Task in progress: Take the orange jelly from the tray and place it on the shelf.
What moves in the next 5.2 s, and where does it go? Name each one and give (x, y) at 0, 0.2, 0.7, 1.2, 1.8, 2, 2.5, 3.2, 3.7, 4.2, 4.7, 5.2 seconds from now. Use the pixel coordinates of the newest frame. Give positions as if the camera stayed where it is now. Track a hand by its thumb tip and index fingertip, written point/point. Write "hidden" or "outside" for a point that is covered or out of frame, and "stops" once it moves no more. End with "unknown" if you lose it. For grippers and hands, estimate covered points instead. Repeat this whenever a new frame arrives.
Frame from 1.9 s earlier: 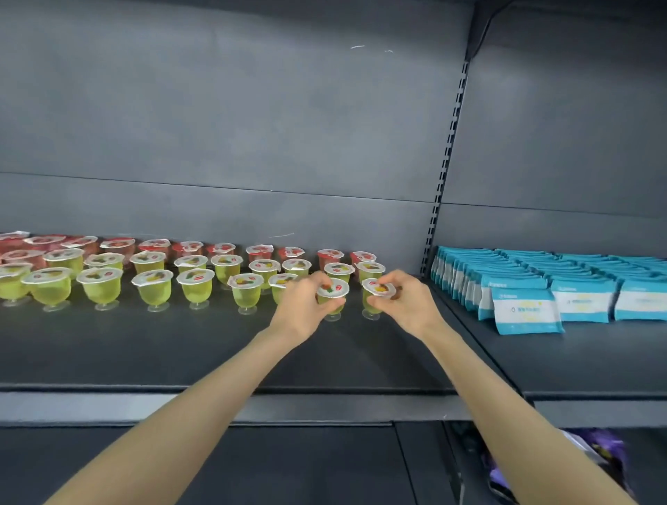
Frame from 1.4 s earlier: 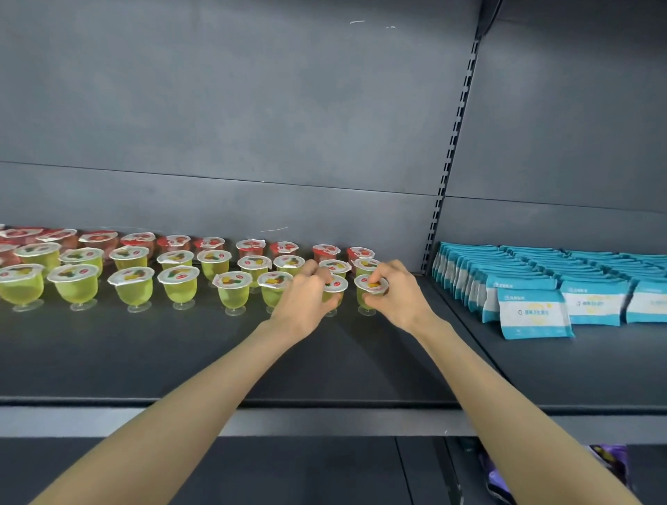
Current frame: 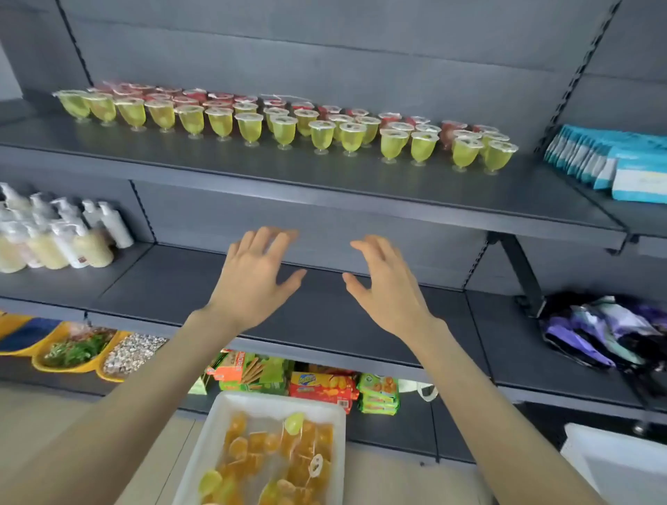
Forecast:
green jelly cup: (226, 490) (226, 490) (226, 490) (226, 490) (231, 487) (232, 478) (223, 384) outside outside (47, 103) (50, 104) (43, 104)
green jelly cup: (270, 494) (270, 494) (270, 494) (270, 494) (266, 486) (264, 477) (241, 385) (45, 151) (30, 100) (77, 104) (75, 105) (82, 107)
left hand: (301, 273)/(293, 239) (252, 314)/(252, 286) (238, 397)/(242, 376) (236, 472)/(233, 458) (239, 479)/(233, 467) (238, 465)/(228, 459) (209, 379)/(206, 370) outside outside (43, 108)/(47, 94) (41, 100)/(47, 88) (13, 72)/(24, 46)
right hand: (347, 269)/(353, 239) (293, 311)/(302, 285) (274, 410)/(285, 398) (264, 474)/(276, 468) (252, 477)/(267, 471) (254, 463)/(271, 463) (246, 368)/(246, 369) (41, 139)/(44, 138) (13, 93)/(39, 84) (71, 105)/(76, 93) (65, 105)/(71, 94) (54, 74)/(69, 48)

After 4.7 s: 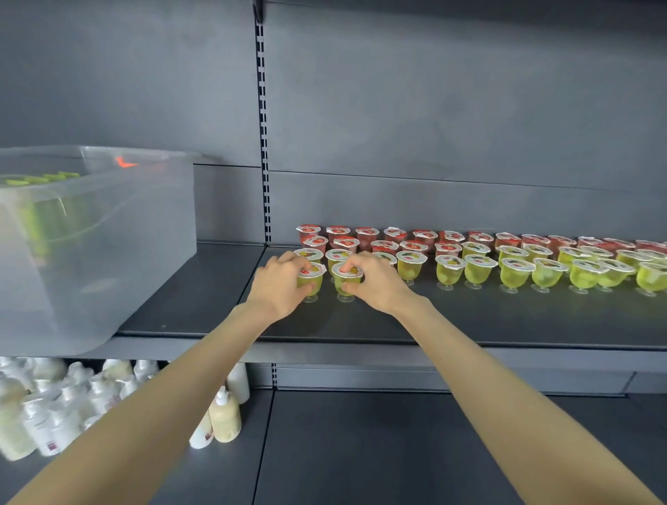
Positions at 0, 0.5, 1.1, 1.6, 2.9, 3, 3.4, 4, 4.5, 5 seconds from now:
green jelly cup: outside outside outside outside outside outside outside outside (548, 358) (423, 291)
green jelly cup: outside outside outside outside outside outside outside outside (585, 346) (455, 284)
left hand: (314, 279)/(308, 263) (370, 270)/(369, 239) (604, 471)/(570, 424) outside outside outside outside outside/(655, 453) (551, 360)/(515, 331) (427, 297)/(411, 277)
right hand: (344, 283)/(341, 267) (407, 266)/(411, 234) (640, 440)/(625, 394) outside outside outside outside outside (560, 333)/(546, 322) (440, 286)/(438, 269)

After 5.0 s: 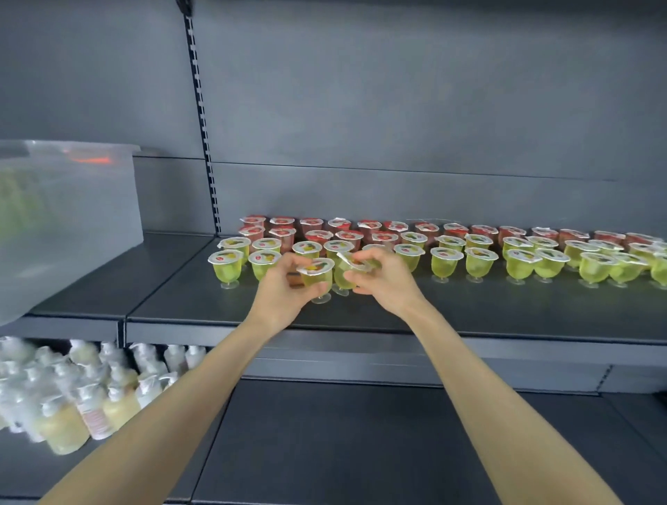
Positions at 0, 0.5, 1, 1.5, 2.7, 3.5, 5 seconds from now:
green jelly cup: outside outside outside outside outside outside (494, 374)
orange jelly cup: outside outside outside outside outside outside (529, 376)
left hand: (327, 285)/(314, 265) (317, 279)/(309, 258) (315, 284)/(306, 252) (414, 318)/(404, 273) outside outside (526, 377)/(498, 359)
right hand: (344, 274)/(348, 257) (346, 272)/(344, 259) (352, 279)/(352, 249) (452, 312)/(447, 277) outside outside (543, 368)/(522, 356)

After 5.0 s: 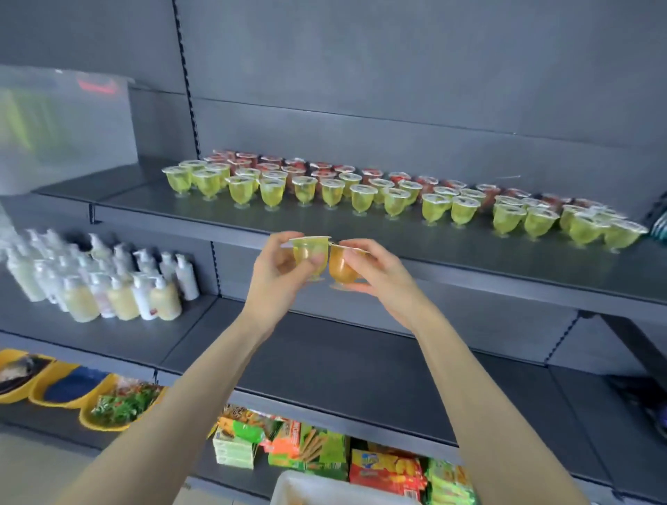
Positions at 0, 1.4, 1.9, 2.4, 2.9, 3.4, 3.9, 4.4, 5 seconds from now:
green jelly cup: (311, 255) (306, 199) stops
orange jelly cup: (345, 264) (335, 204) stops
left hand: (323, 254)/(308, 239) (303, 202)/(303, 184) (306, 188)/(308, 164) (372, 258)/(371, 220) (378, 420)/(374, 388) outside outside outside outside
right hand: (343, 252)/(338, 246) (326, 206)/(331, 195) (343, 198)/(349, 177) (419, 253)/(422, 224) (415, 412)/(414, 387) outside outside outside outside

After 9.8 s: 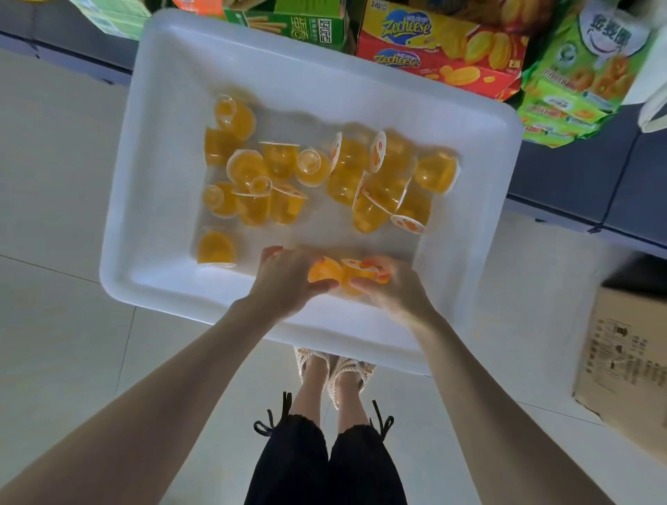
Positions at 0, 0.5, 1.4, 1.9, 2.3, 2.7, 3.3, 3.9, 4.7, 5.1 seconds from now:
orange jelly cup: (324, 273) (368, 235) hidden hidden hidden hidden hidden hidden hidden hidden
orange jelly cup: (360, 276) (483, 247) hidden hidden hidden hidden hidden hidden hidden hidden
left hand: (339, 275)/(325, 253) (385, 288)/(320, 210) unknown
right hand: (348, 278)/(359, 263) (473, 245)/(487, 202) unknown

